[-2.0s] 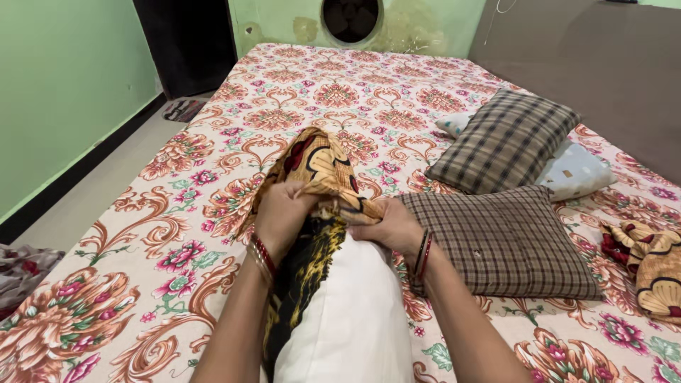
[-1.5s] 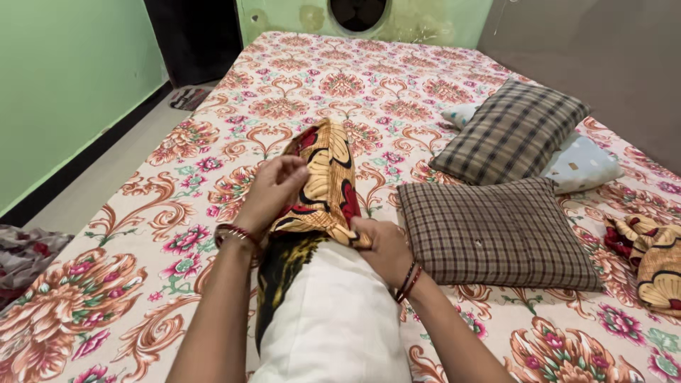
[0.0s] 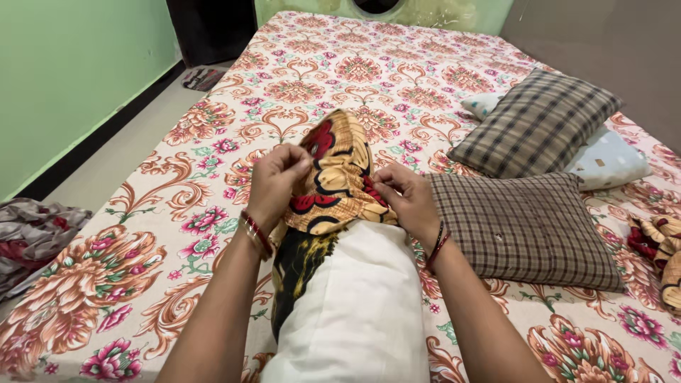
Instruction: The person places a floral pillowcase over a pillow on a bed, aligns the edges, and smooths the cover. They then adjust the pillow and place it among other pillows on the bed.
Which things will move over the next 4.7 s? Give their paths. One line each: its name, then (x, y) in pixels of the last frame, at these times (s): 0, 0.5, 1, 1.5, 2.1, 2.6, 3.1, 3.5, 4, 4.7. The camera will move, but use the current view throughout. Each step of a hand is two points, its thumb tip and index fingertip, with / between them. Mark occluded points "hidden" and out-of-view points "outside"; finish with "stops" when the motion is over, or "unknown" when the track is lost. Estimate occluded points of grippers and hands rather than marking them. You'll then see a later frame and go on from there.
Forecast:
tan pillowcase with red flowers: (336, 176) (318, 183) (261, 176) (244, 198) (246, 210) (239, 208) (247, 210) (245, 214) (246, 211) (363, 147)
white pillow with yellow tiger stripes: (349, 309) (342, 316) (253, 331) (262, 336) (246, 338) (244, 337) (254, 336) (251, 337) (254, 336) (352, 293)
left hand: (308, 161)/(311, 166) (291, 173)/(292, 179) (252, 202)/(253, 185) (217, 211)/(187, 197) (259, 251)/(248, 200) (246, 244)/(249, 228) (244, 243)/(241, 238) (238, 232)/(230, 230) (193, 252)/(158, 234) (306, 185)/(318, 179)
right hand: (378, 187)/(377, 183) (359, 196)/(358, 192) (253, 220)/(255, 191) (282, 232)/(282, 207) (294, 243)/(282, 233) (308, 229)/(307, 222) (332, 246)/(325, 237) (334, 259)/(335, 255) (323, 268)/(311, 268) (365, 197)/(377, 180)

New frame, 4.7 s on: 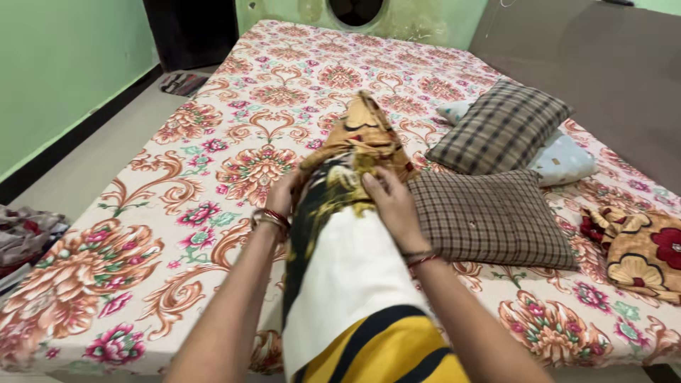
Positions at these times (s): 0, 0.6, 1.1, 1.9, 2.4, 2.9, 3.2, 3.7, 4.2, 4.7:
tan pillowcase with red flowers: (360, 138) (333, 131) (332, 133) (339, 141) (339, 152) (342, 148) (354, 151) (339, 164) (340, 171) (346, 166)
white pillow with yellow tiger stripes: (351, 266) (346, 267) (343, 268) (342, 272) (345, 266) (346, 267) (348, 268) (338, 279) (338, 283) (351, 275)
left hand: (309, 172)/(319, 168) (313, 160)/(316, 158) (329, 182)/(314, 157) (327, 187)/(311, 171) (298, 151)/(309, 172) (317, 131)/(316, 130) (334, 160)/(334, 158) (308, 150)/(311, 150) (310, 159)/(309, 156) (301, 188)/(301, 178)
right hand: (363, 179)/(371, 167) (363, 157)/(373, 149) (370, 174)/(369, 157) (339, 186)/(339, 176) (378, 149)/(371, 139) (369, 142)/(370, 139) (384, 140)/(387, 139) (372, 168)/(373, 164) (368, 188)/(369, 185) (385, 177)/(382, 173)

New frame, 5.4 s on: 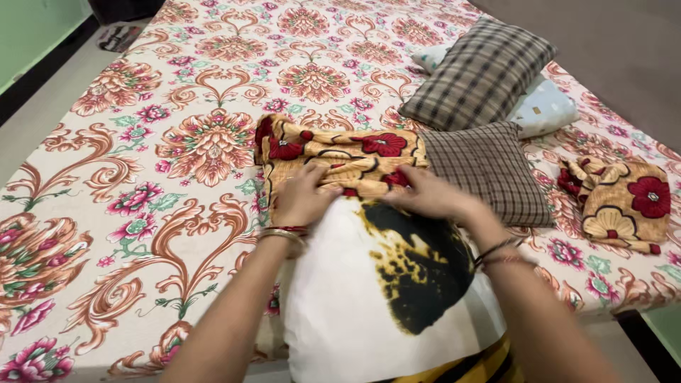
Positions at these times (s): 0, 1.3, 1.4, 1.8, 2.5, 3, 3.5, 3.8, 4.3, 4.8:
tan pillowcase with red flowers: (343, 157) (337, 171) (329, 154) (257, 169) (264, 178) (264, 204) (263, 185) (263, 197) (259, 188) (253, 177)
white pillow with yellow tiger stripes: (392, 282) (375, 285) (366, 274) (281, 299) (276, 283) (274, 288) (272, 281) (272, 281) (272, 281) (270, 293)
left hand: (342, 190)/(327, 168) (295, 206)/(285, 194) (283, 191)/(273, 174) (193, 205)/(205, 197) (198, 162)/(187, 166) (211, 150)/(212, 153) (191, 129)/(192, 128) (200, 145)/(195, 139) (177, 153)/(174, 168) (181, 213)/(180, 203)
right hand: (391, 202)/(402, 170) (404, 181)/(402, 192) (399, 171)/(394, 180) (320, 187)/(324, 194) (323, 140)/(311, 154) (312, 156)/(314, 157) (326, 113)/(328, 106) (298, 151)/(302, 152) (327, 118)/(336, 110) (176, 200)/(186, 179)

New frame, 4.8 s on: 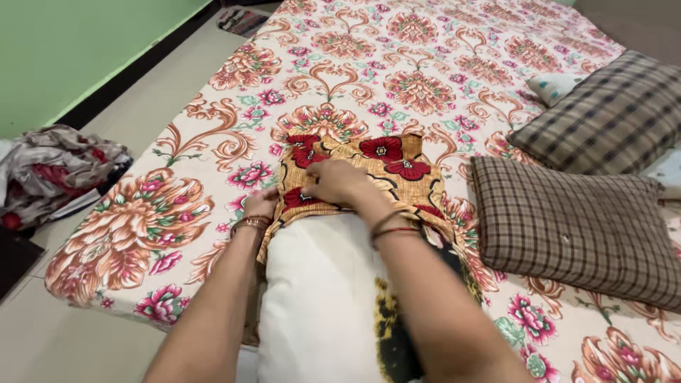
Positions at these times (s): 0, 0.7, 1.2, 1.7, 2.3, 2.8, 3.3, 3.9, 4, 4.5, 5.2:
tan pillowcase with red flowers: (360, 181) (359, 181) (362, 179) (354, 184) (356, 184) (356, 183) (358, 181) (356, 175) (360, 174) (362, 180) (362, 196)
white pillow with yellow tiger stripes: (346, 298) (354, 301) (359, 296) (360, 304) (364, 303) (364, 305) (363, 302) (366, 302) (367, 302) (367, 307) (376, 318)
left hand: (279, 198)/(280, 188) (273, 205)/(273, 201) (281, 216)/(281, 210) (278, 201)/(282, 202) (274, 218)/(278, 211) (276, 222)/(278, 214) (273, 210)/(275, 205) (341, 246)/(327, 188) (348, 245)/(335, 181) (333, 234)/(332, 215) (301, 245)/(304, 233)
right hand: (303, 193)/(309, 173) (291, 195)/(292, 192) (305, 181)/(308, 177) (286, 205)/(291, 207) (302, 198)/(305, 192) (299, 201)/(305, 199) (299, 189)/(306, 187) (352, 218)/(353, 206) (356, 207)/(351, 199) (394, 204)/(388, 193) (463, 262)/(462, 246)

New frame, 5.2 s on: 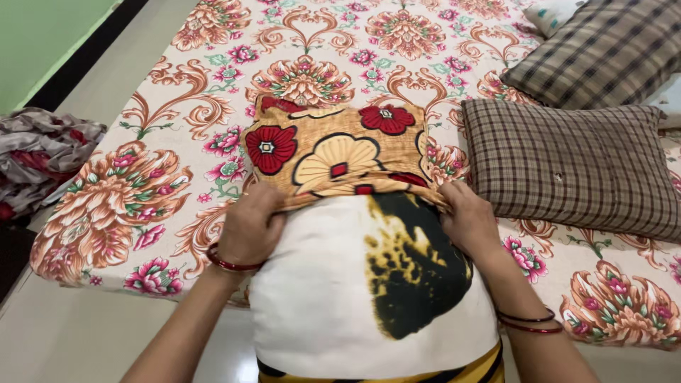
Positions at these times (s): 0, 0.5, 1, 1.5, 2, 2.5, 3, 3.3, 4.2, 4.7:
tan pillowcase with red flowers: (338, 152) (339, 155) (350, 126) outside (322, 60) (323, 77) (323, 78) (320, 80) (315, 84) (326, 93)
white pillow with yellow tiger stripes: (367, 271) (368, 273) (375, 243) (362, 116) (347, 163) (343, 173) (348, 170) (349, 170) (349, 175) (342, 178)
left hand: (279, 207)/(280, 195) (253, 202)/(248, 196) (264, 169)/(277, 164) outside (281, 111)/(267, 95) (269, 124)/(263, 120) (260, 127)/(260, 135) (264, 127)/(263, 133) (276, 163)/(264, 160) (398, 165)/(370, 114)
right hand: (447, 210)/(444, 194) (459, 215)/(450, 195) (457, 181)/(443, 179) (458, 31)/(450, 39) (392, 116)/(405, 104) (313, 165)/(323, 130) (324, 169)/(311, 147) (276, 234)/(273, 165) (295, 155)/(301, 137) (375, 114)/(372, 101)

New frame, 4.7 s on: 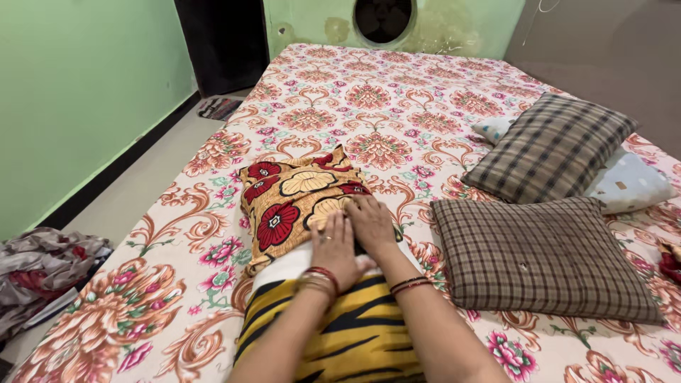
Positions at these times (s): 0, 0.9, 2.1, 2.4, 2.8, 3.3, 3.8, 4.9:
tan pillowcase with red flowers: (305, 202) (331, 205) (330, 197) (307, 143) (287, 142) (294, 148) (323, 210) (319, 218)
white pillow with yellow tiger stripes: (325, 277) (339, 285) (336, 276) (259, 255) (253, 252) (258, 247) (282, 290) (300, 308)
left hand: (374, 260)/(345, 217) (361, 256)/(350, 215) (332, 231)/(329, 219) (293, 226)/(270, 181) (251, 232)/(253, 178) (253, 220)/(242, 180) (341, 250)/(334, 242) (315, 268)/(268, 233)
right hand: (350, 216)/(347, 205) (371, 269)/(380, 263) (392, 214)/(388, 210) (277, 174)/(282, 172) (280, 164)/(279, 153) (300, 180)/(296, 185) (354, 262)/(351, 268) (320, 232)/(321, 222)

